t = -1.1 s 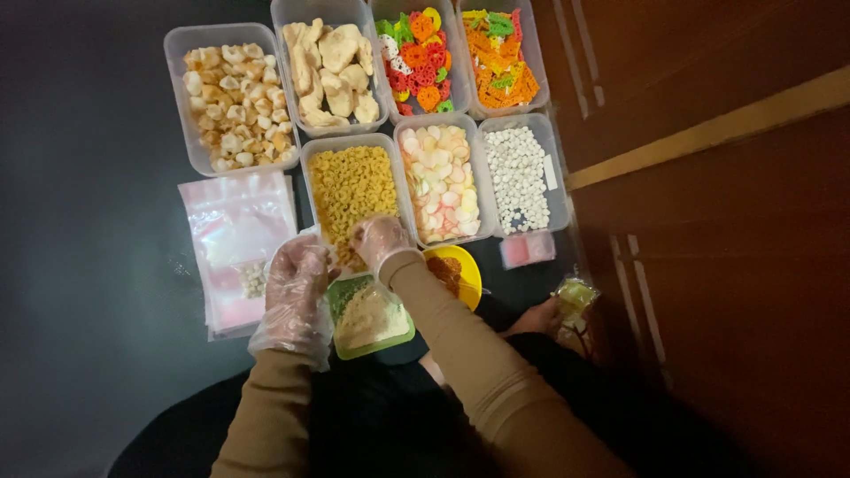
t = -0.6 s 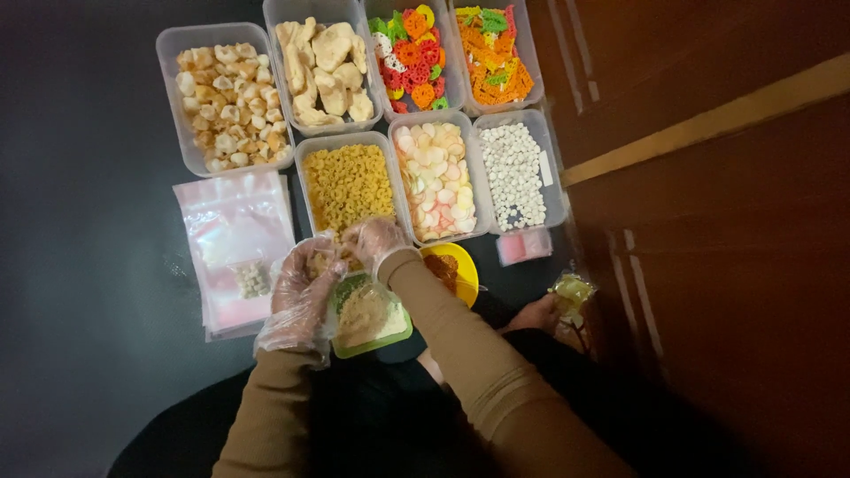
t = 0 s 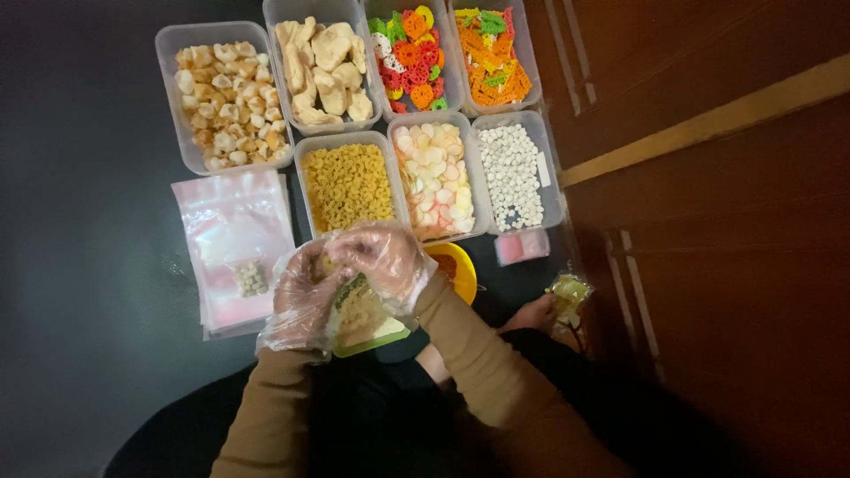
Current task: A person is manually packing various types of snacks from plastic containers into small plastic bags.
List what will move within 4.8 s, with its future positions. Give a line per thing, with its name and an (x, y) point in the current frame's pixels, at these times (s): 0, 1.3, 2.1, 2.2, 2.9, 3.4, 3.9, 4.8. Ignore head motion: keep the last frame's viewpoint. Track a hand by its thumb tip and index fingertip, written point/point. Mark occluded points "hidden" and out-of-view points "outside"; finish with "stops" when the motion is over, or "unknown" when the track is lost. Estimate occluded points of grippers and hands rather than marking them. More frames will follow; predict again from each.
small clear plastic bag: (328, 263) (326, 263) (329, 265) (330, 266) (358, 270) (353, 274) (339, 276) (333, 286)
left hand: (365, 265)/(337, 237) (351, 263)/(331, 251) (360, 267)/(336, 245) (362, 266)/(339, 243) (349, 262)/(350, 255) (389, 297)/(366, 253) (335, 243)/(354, 238) (292, 274)/(343, 257)
right hand: (331, 244)/(334, 239) (348, 232)/(351, 236) (342, 240)/(343, 231) (342, 241)/(346, 238) (368, 250)/(370, 253) (361, 265)/(360, 265) (357, 231)/(364, 211) (337, 241)/(337, 234)

